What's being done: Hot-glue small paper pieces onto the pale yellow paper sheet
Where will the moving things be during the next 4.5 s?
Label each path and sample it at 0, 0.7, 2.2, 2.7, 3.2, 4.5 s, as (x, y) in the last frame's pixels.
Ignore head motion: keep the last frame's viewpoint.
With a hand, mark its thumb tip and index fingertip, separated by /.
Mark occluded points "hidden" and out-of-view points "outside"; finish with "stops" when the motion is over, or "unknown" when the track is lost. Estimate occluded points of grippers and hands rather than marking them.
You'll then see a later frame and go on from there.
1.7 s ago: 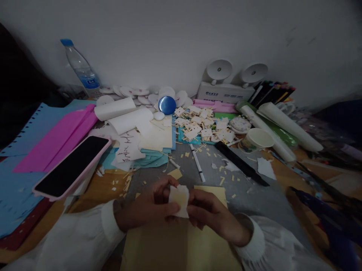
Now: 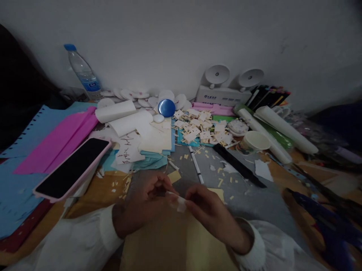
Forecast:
small white paper with yellow patch: (180, 202) (181, 208) (176, 209) (177, 213) (181, 200) (181, 198)
dark blue hot glue gun: (327, 221) (327, 221) (327, 221) hidden hidden (216, 194)
left hand: (176, 198)/(170, 190) (179, 200)/(176, 203) (168, 195)/(169, 201) (163, 219)/(177, 213) (171, 205)/(180, 200) (168, 202)/(179, 195)
right hand: (186, 201)/(187, 204) (188, 197)/(184, 195) unknown

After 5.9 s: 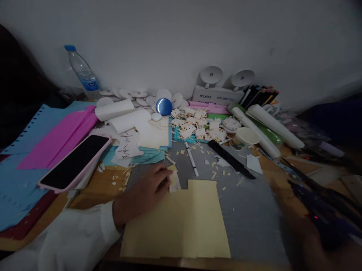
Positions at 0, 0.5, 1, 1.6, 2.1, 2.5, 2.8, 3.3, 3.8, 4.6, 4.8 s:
small white paper with yellow patch: (174, 181) (176, 179) (179, 186) (177, 197) (174, 201) (175, 202) (177, 202) (179, 202) (177, 197) stops
left hand: (168, 181)/(176, 175) (171, 177)/(170, 174) (175, 180)/(172, 174) (176, 189)/(175, 185) (177, 191)/(172, 194) (177, 193)/(174, 196) (178, 194)/(177, 197) (178, 198)/(178, 198) (177, 191)/(174, 191) (174, 187)/(172, 193) (175, 184)/(173, 189)

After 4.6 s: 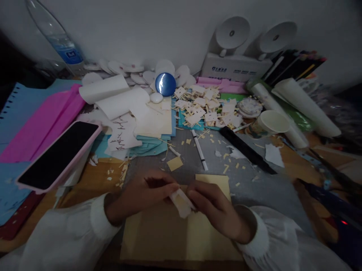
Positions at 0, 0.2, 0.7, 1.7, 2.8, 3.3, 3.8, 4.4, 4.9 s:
small white paper with yellow patch: (182, 202) (181, 200) (184, 202) (185, 198) (176, 180) (176, 177) stops
dark blue hot glue gun: (338, 211) (338, 211) (338, 211) (338, 211) (338, 211) (349, 197) (360, 182) (224, 175) (217, 173)
left hand: (179, 188)/(176, 193) (179, 184)/(178, 189) (183, 197)/(181, 199) (184, 190)/(178, 190) (173, 188)/(180, 178) (172, 184)/(179, 174) (173, 183)/(179, 174) (171, 182)/(178, 159) (172, 181)/(178, 160)
right hand: (187, 192)/(194, 210) (186, 191)/(191, 201) (191, 188)/(193, 195) (191, 189)/(193, 189) (262, 241)/(262, 237) unknown

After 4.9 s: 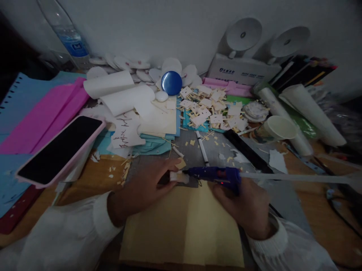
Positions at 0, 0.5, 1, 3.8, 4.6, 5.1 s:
small white paper with yellow patch: (179, 177) (179, 176) (179, 176) (188, 180) (193, 191) (193, 192)
dark blue hot glue gun: (219, 176) (221, 180) (226, 185) (342, 215) stops
left hand: (175, 182)/(183, 161) (175, 182)/(182, 161) (175, 182)/(181, 161) (175, 188)/(185, 182) (173, 202)/(186, 197) (175, 207)/(192, 199)
right hand: (218, 180)/(227, 174) (218, 183)/(224, 177) (219, 185)/(228, 182) (263, 203)/(230, 187) (198, 184)/(196, 188) (194, 188)/(196, 191)

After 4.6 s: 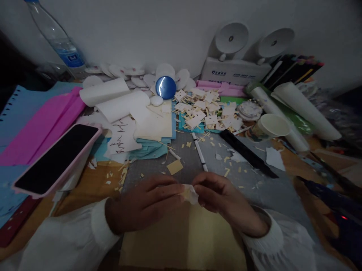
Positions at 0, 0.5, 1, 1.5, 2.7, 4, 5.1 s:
small white paper with yellow patch: (189, 193) (189, 195) (188, 199) (187, 197) (186, 194) (177, 198) (179, 199)
left hand: (169, 206)/(182, 200) (171, 210)/(188, 202) (171, 208)/(191, 199) (170, 211)/(187, 201) (182, 211)/(183, 190) (177, 211)/(179, 190) (177, 209)/(183, 194)
right hand: (194, 186)/(193, 190) (190, 191)/(193, 193) (196, 187)/(194, 201) (186, 204)/(189, 213) (184, 197)/(189, 213) (185, 207)/(180, 189) (189, 197)/(185, 195)

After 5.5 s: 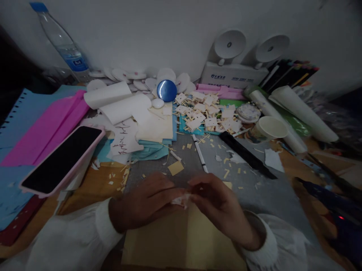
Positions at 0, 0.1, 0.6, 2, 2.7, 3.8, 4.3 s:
small white paper with yellow patch: (182, 199) (182, 200) (181, 199) (183, 192) (182, 192) (182, 193) (186, 192)
left hand: (178, 208)/(185, 194) (179, 208)/(183, 193) (180, 207)/(183, 192) (177, 196)/(181, 192) (175, 193)/(179, 195) (178, 196)/(181, 196) (176, 197)/(184, 192)
right hand: (193, 194)/(191, 186) (199, 186)/(199, 182) (218, 170)/(221, 195) (188, 198)/(188, 203) (190, 201)/(183, 200) (192, 196)/(197, 198) (191, 199)/(191, 199)

